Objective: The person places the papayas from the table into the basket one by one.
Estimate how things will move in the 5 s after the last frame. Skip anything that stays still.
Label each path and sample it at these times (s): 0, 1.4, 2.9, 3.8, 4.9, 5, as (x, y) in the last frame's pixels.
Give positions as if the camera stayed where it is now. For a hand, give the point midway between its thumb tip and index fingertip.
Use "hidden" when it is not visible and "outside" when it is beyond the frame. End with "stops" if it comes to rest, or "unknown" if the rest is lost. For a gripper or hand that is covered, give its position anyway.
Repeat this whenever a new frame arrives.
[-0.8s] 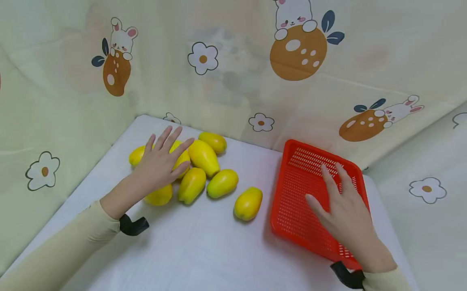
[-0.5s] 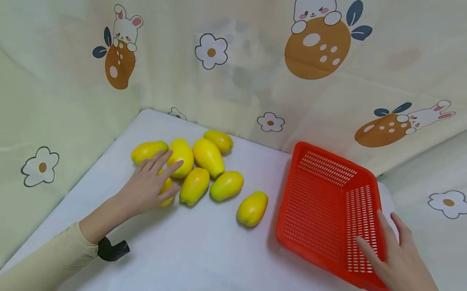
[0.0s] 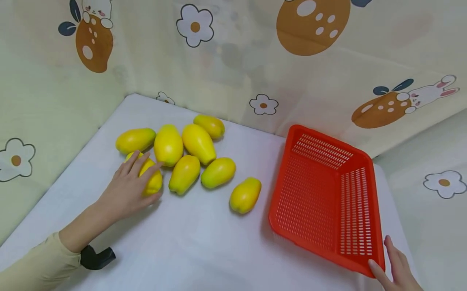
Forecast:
large yellow papaya: (145, 173) (137, 174) (164, 150) (196, 143) (227, 155) (229, 157)
red plastic basket: (328, 200) (327, 199) (322, 196) (318, 195) stops
left hand: (170, 180) (155, 184) (181, 165) (212, 159) (242, 170) (244, 173)
right hand: (379, 244) (373, 242) (366, 236) stops

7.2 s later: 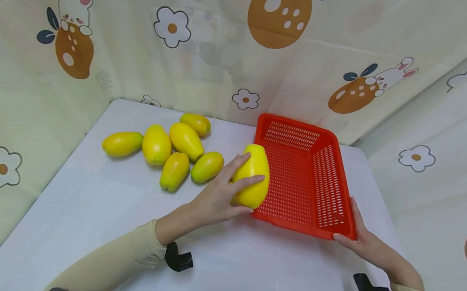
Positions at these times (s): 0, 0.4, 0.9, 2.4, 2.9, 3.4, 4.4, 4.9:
large yellow papaya: (251, 177) (263, 183) (266, 187) (276, 190) (279, 197) (280, 195) (264, 209) (264, 209)
red plastic basket: (300, 177) (300, 177) (300, 177) (289, 178) (289, 181) (289, 182) (280, 180) (274, 179)
left hand: (265, 194) (275, 201) (280, 204) (292, 204) (288, 198) (286, 199) (237, 140) (148, 102)
right hand: (346, 211) (346, 212) (346, 212) (334, 212) (335, 213) (336, 214) (325, 212) (322, 210)

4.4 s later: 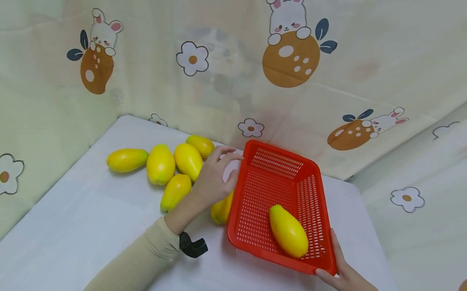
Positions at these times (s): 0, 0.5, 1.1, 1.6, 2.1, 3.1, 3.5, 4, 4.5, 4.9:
slim yellow-green papaya: (127, 160) (127, 160) (127, 160) (128, 162) (131, 158) (131, 148) (136, 138) (157, 134) (167, 135) (176, 136)
red plastic basket: (282, 207) (276, 205) (275, 207) (275, 208) (276, 209) (275, 205) (275, 206) (276, 206) (272, 202) (272, 202)
left hand: (246, 164) (165, 121) (122, 133) (140, 145) (149, 154) (148, 145) (151, 134) (169, 131) (179, 133) (188, 134)

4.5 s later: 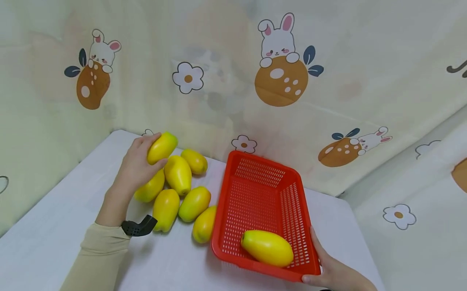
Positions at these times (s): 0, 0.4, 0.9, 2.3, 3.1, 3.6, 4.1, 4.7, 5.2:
slim yellow-green papaya: (161, 150) (170, 151) (181, 155) (216, 163) (230, 173) (232, 175) (232, 175) (255, 204) (258, 219)
plump yellow papaya: (150, 182) (149, 184) (143, 178) (118, 175) (122, 179) stops
left hand: (173, 147) (182, 148) (193, 152) (229, 166) (242, 176) (243, 178) (245, 180) (266, 207) (268, 221)

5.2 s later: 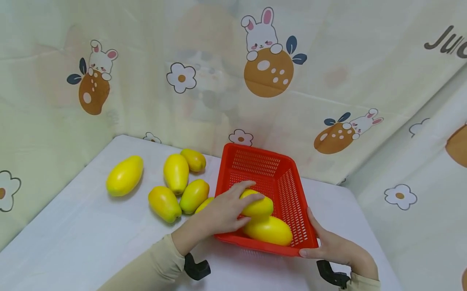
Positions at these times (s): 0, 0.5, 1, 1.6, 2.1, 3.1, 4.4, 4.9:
slim yellow-green papaya: (255, 205) (254, 207) (242, 205) (244, 204) (238, 206) stops
plump yellow papaya: (125, 176) (125, 176) (125, 176) (125, 176) (125, 176) (125, 176) (114, 172) (117, 174)
left hand: (264, 206) (263, 207) (257, 213) (258, 199) (221, 166) (174, 155) (136, 155) (136, 155)

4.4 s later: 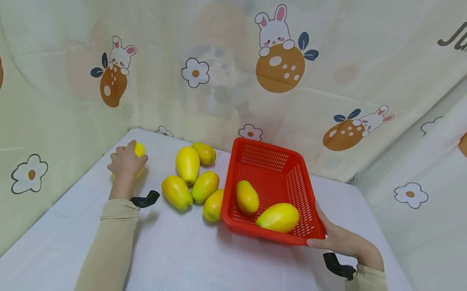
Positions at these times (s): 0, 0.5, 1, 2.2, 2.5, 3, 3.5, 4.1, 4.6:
plump yellow papaya: (131, 162) (134, 163) (135, 164) (133, 134) (142, 124) (168, 122) (192, 131) (206, 137) (218, 143)
left hand: (150, 147) (151, 147) (153, 150) (142, 118) (150, 109) (178, 107) (203, 117) (218, 126) (230, 134)

